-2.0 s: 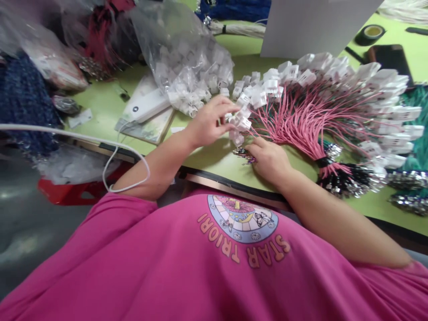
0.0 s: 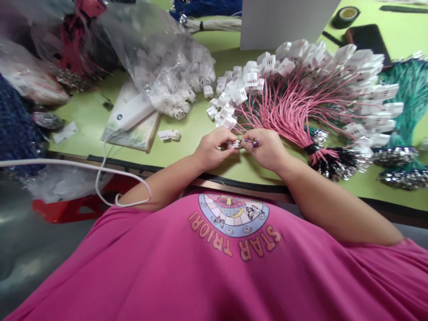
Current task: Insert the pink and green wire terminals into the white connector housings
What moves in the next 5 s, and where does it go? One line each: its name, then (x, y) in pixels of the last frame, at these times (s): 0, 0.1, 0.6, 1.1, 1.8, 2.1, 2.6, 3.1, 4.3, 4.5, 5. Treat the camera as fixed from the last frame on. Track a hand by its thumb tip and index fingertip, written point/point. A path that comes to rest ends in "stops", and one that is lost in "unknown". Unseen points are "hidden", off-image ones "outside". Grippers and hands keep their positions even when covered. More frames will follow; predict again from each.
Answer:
bunch of pink and green wires with terminals: (251, 143) (252, 143) (253, 141) (253, 142) (255, 140) (251, 144) (257, 139) (259, 145) (251, 151) (253, 147) (243, 152)
white connector housing: (235, 144) (235, 146) (233, 142) (235, 142) (230, 139) (235, 143) (230, 138) (231, 138) (234, 143) (233, 139) (229, 100)
white connector housing: (164, 135) (164, 135) (164, 135) (164, 135) (164, 135) (164, 135) (164, 135) (164, 135) (164, 135) (164, 135) (175, 137)
left hand: (240, 152)/(236, 145) (240, 154)/(235, 147) (238, 150)/(235, 143) (241, 150)/(238, 143) (238, 148)/(234, 137) (240, 150)/(239, 142) (237, 143)/(233, 135) (236, 142)/(232, 134) (241, 150)/(237, 141) (238, 147)/(236, 137) (234, 119)/(241, 103)
right hand: (243, 144)/(240, 146) (243, 145)/(240, 147) (245, 142)/(243, 146) (243, 144)/(241, 144) (245, 139)/(242, 142) (245, 144)/(243, 147) (245, 140)/(243, 136) (249, 144)/(245, 145) (244, 149)/(239, 153) (244, 142)/(240, 145) (245, 149)/(234, 144)

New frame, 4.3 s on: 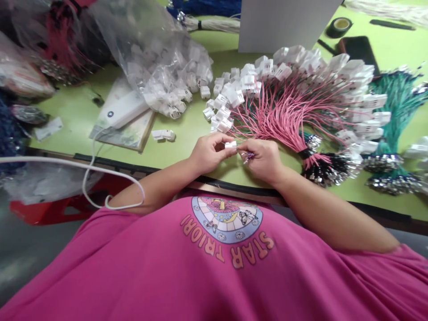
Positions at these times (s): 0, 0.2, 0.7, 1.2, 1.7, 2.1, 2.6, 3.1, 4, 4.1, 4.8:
bunch of pink and green wires with terminals: (247, 154) (250, 151) (239, 154) (237, 154) (254, 144) (255, 146) (253, 146) (253, 145) (250, 140) (249, 143) (255, 137)
white connector housing: (230, 145) (230, 142) (227, 103) hidden hidden hidden hidden hidden hidden hidden hidden
white connector housing: (169, 136) (169, 136) (171, 135) (172, 135) (221, 149) (232, 142) (230, 142) (235, 145) (230, 137) (230, 137) (233, 138)
white connector housing: (158, 135) (158, 135) (171, 138) (186, 143) (205, 149) hidden hidden hidden (216, 142) stops
left hand: (237, 153)/(234, 144) (234, 150)/(232, 140) (231, 121)/(238, 106) (181, 140)/(174, 130) (228, 160)/(227, 145) (237, 150)/(232, 140) (238, 151)/(234, 140) (239, 152)/(239, 141) (238, 144)/(232, 131) (238, 145)/(232, 131) (242, 148)/(235, 132)
right hand: (240, 152)/(235, 156) (241, 145)/(237, 148) (241, 151)/(230, 146) (241, 152)/(232, 153) (245, 141)/(242, 143) (245, 143)/(245, 149) (244, 144)/(242, 149) (244, 145)/(239, 147) (242, 142)/(252, 153) (240, 144)/(251, 153) (244, 149)/(250, 154)

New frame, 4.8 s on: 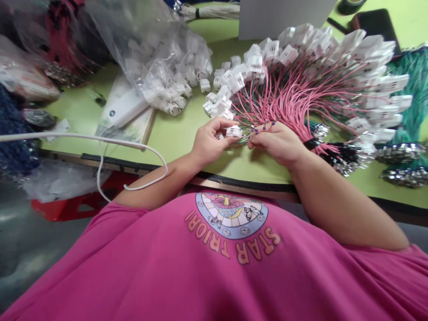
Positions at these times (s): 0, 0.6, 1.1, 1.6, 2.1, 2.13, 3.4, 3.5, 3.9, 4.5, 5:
bunch of pink and green wires with terminals: (258, 130) (269, 125) (265, 125) (259, 129) (258, 131) (260, 128) (245, 149) (245, 146) (250, 134) stops
white connector housing: (234, 132) (248, 123) (250, 126) (245, 129) (245, 125) (244, 122) (215, 110) hidden hidden hidden hidden
white connector housing: (219, 136) hidden hidden hidden hidden hidden hidden (206, 133) (223, 132) (218, 134) (223, 133)
left hand: (244, 141)/(236, 126) (252, 135)/(246, 120) (250, 136)/(252, 128) (245, 134)/(247, 128) (246, 130)/(246, 123) (244, 128)/(245, 121) (211, 144)/(219, 136) (208, 145)/(213, 134) (228, 137)/(234, 129) (223, 136)/(224, 127) (228, 136)/(224, 130)
right hand: (246, 143)/(252, 148) (264, 135)/(269, 138) (254, 137)/(260, 143) (252, 132)/(257, 137) (253, 133)/(252, 136) (254, 130)/(252, 133) (242, 152)/(240, 152) (241, 150)/(238, 150) (240, 132)/(241, 137) (242, 136)/(240, 140) (242, 136)/(239, 139)

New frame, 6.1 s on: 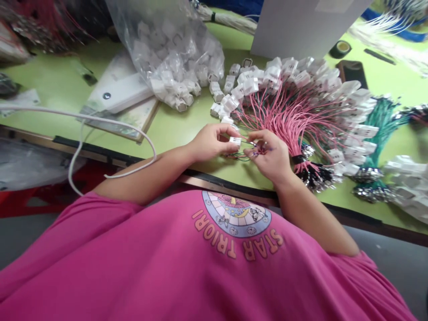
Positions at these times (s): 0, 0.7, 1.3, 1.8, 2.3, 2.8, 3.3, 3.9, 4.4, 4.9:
bunch of pink and green wires with terminals: (255, 150) (257, 147) (257, 153) (250, 155) (240, 157) (246, 157) (258, 149) (258, 151) (260, 151) (258, 146)
white connector housing: (235, 142) (234, 141) (233, 140) (237, 146) (238, 105) hidden hidden hidden hidden hidden
white connector housing: (215, 110) (215, 110) (215, 110) (215, 110) (215, 109) (216, 109) (228, 140) (236, 146) (233, 139) (233, 141)
left hand: (241, 150)/(238, 141) (241, 148)/(235, 138) (241, 149)/(235, 137) (241, 154)/(238, 145) (238, 116)/(244, 107) (212, 119)/(219, 105) (232, 150)/(235, 137) (240, 154)/(240, 142) (240, 146)/(237, 136) (238, 145)/(236, 136)
right hand: (246, 150)/(247, 142) (252, 147)/(245, 152) (250, 149)/(245, 156) (244, 154)/(239, 157) (245, 156)/(234, 150) (244, 152)/(239, 155) (249, 146)/(247, 150) (249, 146)/(249, 155) (248, 150)/(250, 139) (250, 145)/(245, 148)

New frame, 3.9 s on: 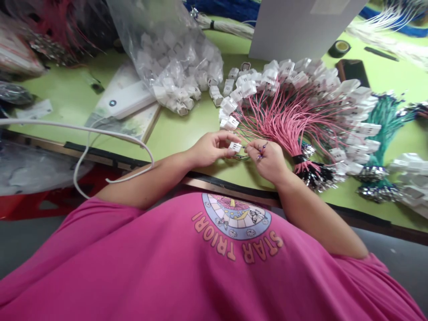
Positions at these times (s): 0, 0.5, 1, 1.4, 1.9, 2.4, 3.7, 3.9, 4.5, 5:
bunch of pink and green wires with terminals: (257, 152) (259, 151) (257, 146) (254, 146) (250, 147) (248, 147) (263, 142) (241, 149) (247, 157) (254, 151)
white connector housing: (235, 147) (232, 141) (232, 143) (232, 142) (233, 144) (232, 144) (233, 133) (235, 120) hidden hidden
white connector housing: (219, 99) (219, 99) (219, 99) (219, 99) (219, 99) (219, 99) (219, 99) (217, 98) (214, 94) (213, 112)
left hand: (239, 155)/(239, 144) (239, 147)/(236, 138) (236, 147)/(235, 138) (237, 147)/(234, 137) (238, 152)/(234, 139) (237, 154)/(234, 142) (233, 140)/(236, 130) (230, 129)/(237, 121) (217, 108)/(225, 98) (215, 119)/(213, 111)
right hand: (248, 148)/(248, 156) (247, 151)/(249, 140) (249, 146)/(244, 149) (251, 147)/(249, 153) (251, 150)/(249, 154) (250, 150)/(247, 152) (259, 139)/(250, 142) (248, 151)/(235, 144) (247, 157)/(241, 158) (249, 151)/(243, 151)

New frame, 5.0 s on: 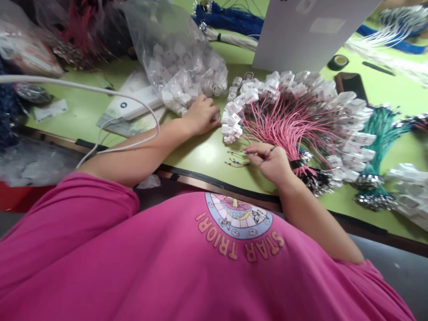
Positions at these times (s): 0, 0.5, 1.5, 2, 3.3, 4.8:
bunch of pink and green wires with terminals: (254, 155) (258, 152) (263, 151) (262, 152) (258, 154) (252, 151)
white connector housing: hidden (203, 142) (228, 153) hidden hidden hidden
white connector housing: (217, 117) (218, 132) (241, 145) (241, 146) stops
left hand: (218, 123)/(217, 116) (221, 131)/(224, 127) (243, 149)/(244, 140) (246, 151)/(244, 142) (249, 157)/(246, 147) (249, 155)/(242, 145)
right hand: (249, 155)/(244, 155) (248, 153)/(246, 153) (253, 149)/(251, 152) (253, 150)/(250, 154) (250, 152)/(248, 155) (248, 152)/(252, 160)

